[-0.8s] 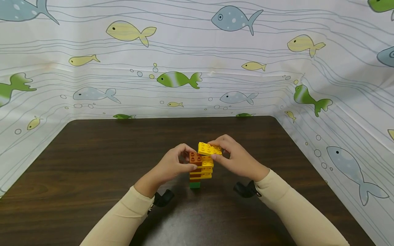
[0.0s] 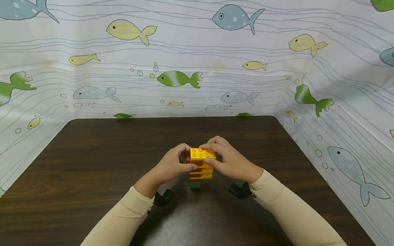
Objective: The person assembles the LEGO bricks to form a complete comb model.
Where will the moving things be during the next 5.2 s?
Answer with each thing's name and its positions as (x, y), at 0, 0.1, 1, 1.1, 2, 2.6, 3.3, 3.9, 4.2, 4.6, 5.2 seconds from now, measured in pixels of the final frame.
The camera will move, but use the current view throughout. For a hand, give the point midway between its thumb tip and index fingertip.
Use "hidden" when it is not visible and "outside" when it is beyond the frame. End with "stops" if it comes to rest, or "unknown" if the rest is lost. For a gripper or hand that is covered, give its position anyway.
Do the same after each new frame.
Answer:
left hand: (191, 162) (191, 162) (192, 162) (192, 161) (191, 157) (190, 158) (186, 159) (186, 167) (187, 170) (189, 171) (188, 167)
right hand: (199, 157) (199, 157) (198, 158) (198, 158) (198, 158) (198, 158) (208, 156) (207, 166) (205, 169) (204, 170) (203, 166)

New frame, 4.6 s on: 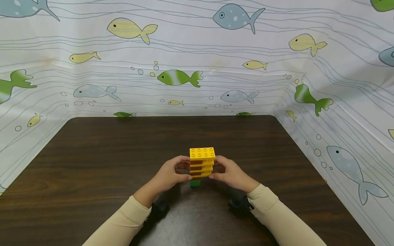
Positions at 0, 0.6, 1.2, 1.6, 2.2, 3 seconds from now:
flat yellow LEGO plate: (202, 153) (200, 147) (196, 135) (196, 134) (195, 136) (195, 140)
yellow, brown and green LEGO comb model: (199, 168) (198, 165) (195, 158) stops
left hand: (189, 170) (188, 166) (185, 158) stops
right hand: (204, 169) (203, 164) (202, 157) stops

